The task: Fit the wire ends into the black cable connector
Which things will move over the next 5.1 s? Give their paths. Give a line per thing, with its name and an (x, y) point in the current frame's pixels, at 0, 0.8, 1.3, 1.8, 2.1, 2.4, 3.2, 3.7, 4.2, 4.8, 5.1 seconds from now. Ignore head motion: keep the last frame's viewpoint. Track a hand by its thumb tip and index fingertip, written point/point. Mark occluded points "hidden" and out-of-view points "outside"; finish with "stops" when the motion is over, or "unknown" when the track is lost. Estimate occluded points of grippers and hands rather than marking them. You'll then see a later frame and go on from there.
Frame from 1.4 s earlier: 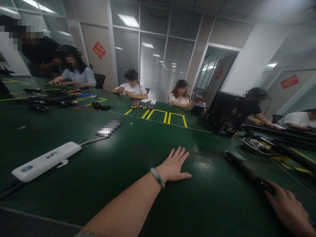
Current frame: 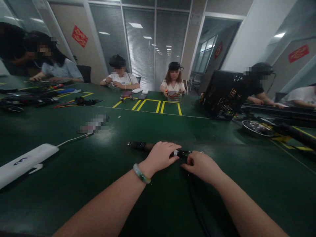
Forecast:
black cylindrical connector with cable: (155, 149) (150, 148) stops
left hand: (179, 158)/(182, 147) (174, 154)/(174, 151) stops
right hand: (183, 166)/(190, 167) (179, 151)/(180, 153) (182, 154)/(181, 155) (180, 154)/(179, 155) stops

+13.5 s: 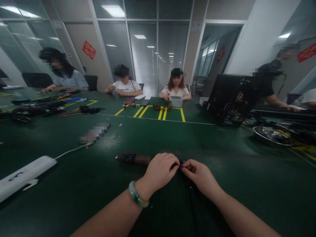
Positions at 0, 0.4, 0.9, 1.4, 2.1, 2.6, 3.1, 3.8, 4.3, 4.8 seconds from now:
left hand: (178, 166)/(179, 165) (178, 166)/(179, 165) (178, 165)/(179, 163) (179, 167)/(181, 165) (179, 172)/(183, 169) (179, 169)/(181, 167) (179, 165)/(180, 164) stops

